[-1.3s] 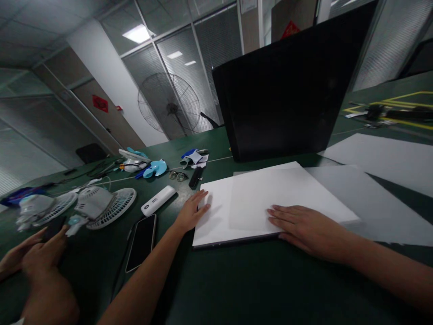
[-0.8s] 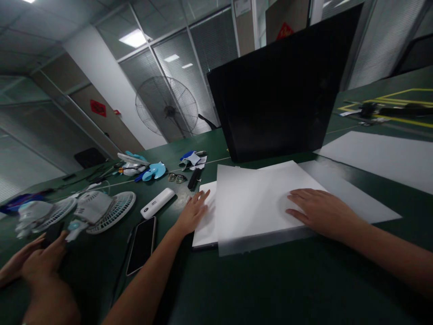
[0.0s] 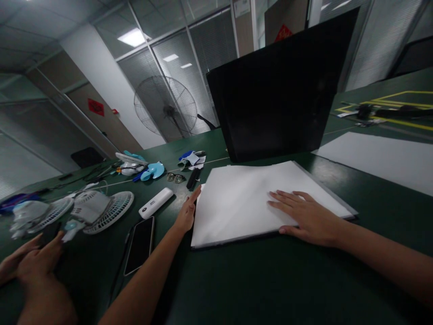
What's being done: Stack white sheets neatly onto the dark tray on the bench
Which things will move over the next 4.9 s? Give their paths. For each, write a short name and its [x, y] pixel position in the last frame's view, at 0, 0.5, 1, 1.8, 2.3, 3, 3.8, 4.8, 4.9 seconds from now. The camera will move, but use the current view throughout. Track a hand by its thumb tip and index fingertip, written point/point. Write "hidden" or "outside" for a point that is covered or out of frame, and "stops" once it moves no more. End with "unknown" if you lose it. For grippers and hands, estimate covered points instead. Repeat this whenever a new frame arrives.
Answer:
translucent white sheet: [381, 158] [381, 158] [381, 158] [372, 173] [274, 197] [255, 200] [256, 200] [260, 199] [260, 199]
left hand: [192, 203]/[203, 188] [214, 219]/[214, 201] [210, 216]/[211, 203] [210, 216]/[211, 202] [210, 211]/[209, 193] [201, 211]/[208, 198] [206, 210]/[209, 200] stops
right hand: [277, 230]/[268, 203] [280, 230]/[267, 202] [310, 183]/[302, 171] [339, 191]/[347, 191] [279, 236]/[261, 225] [296, 232]/[277, 201] [289, 235]/[270, 220] [300, 238]/[278, 237] [302, 240]/[279, 238]

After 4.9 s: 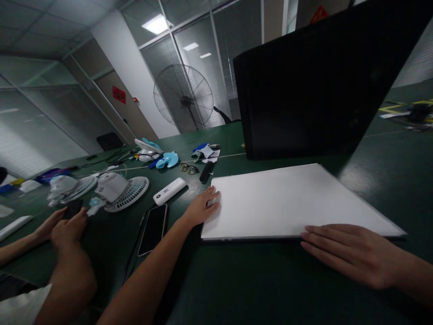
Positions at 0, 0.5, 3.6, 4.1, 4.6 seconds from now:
dark flat tray: [281, 239] [281, 239] [293, 218] [276, 210] [276, 210]
left hand: [219, 204]/[221, 194] [207, 202]/[218, 194] [212, 194]/[218, 185] [221, 203]/[221, 191] [217, 199]/[216, 192]
right hand: [332, 255]/[303, 248] [354, 248]/[320, 240] [343, 275]/[307, 253] unknown

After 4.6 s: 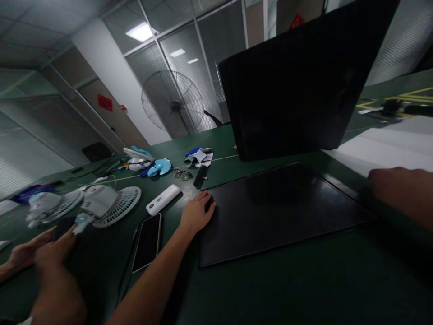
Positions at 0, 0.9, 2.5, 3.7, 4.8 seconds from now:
translucent white sheet: [382, 158] [282, 201] [259, 218] hidden hidden
opaque white sheet: hidden [392, 150] [363, 187] [277, 213] [221, 228]
left hand: [213, 203]/[211, 196] [216, 207]/[199, 180] [218, 207]/[218, 197] [214, 204]/[211, 192] [216, 206]/[213, 194]
right hand: [377, 191]/[379, 191] [294, 256]/[272, 230] [332, 209]/[326, 211] [295, 254]/[273, 223] unknown

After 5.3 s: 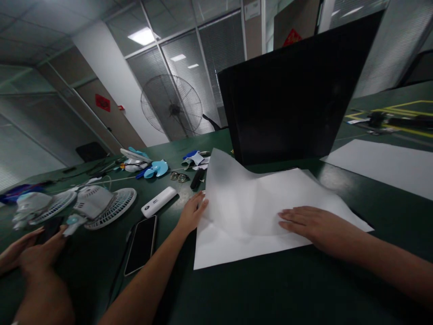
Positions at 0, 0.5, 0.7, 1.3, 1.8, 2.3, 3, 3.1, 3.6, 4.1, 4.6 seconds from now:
translucent white sheet: [271, 201] [282, 213] [277, 216] [277, 217] [273, 214] [270, 214] [267, 214] [267, 214] [267, 214] [267, 214] hidden
translucent white sheet: [386, 164] [386, 164] [386, 164] [386, 164] [386, 164] [386, 164] [386, 164] [386, 164] [407, 176] [314, 202] [281, 212]
right hand: [305, 231]/[277, 226] [297, 254]/[283, 229] [289, 264]/[267, 222] [288, 261]/[267, 224] [290, 260]/[266, 223] unknown

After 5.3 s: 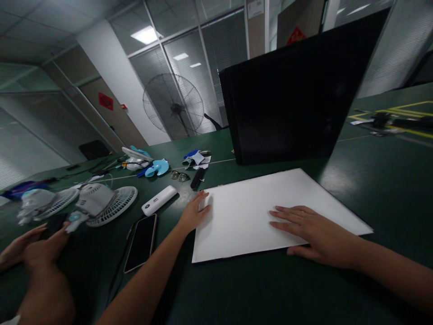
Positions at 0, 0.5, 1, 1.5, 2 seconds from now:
left hand: [208, 207]/[209, 195] [210, 207]/[211, 197] [213, 209]/[211, 196] [212, 207]/[211, 197] [198, 197]/[210, 197]
right hand: [289, 252]/[269, 224] [289, 251]/[269, 223] [291, 250]/[271, 228] [296, 248]/[284, 246] [316, 260]/[289, 248]

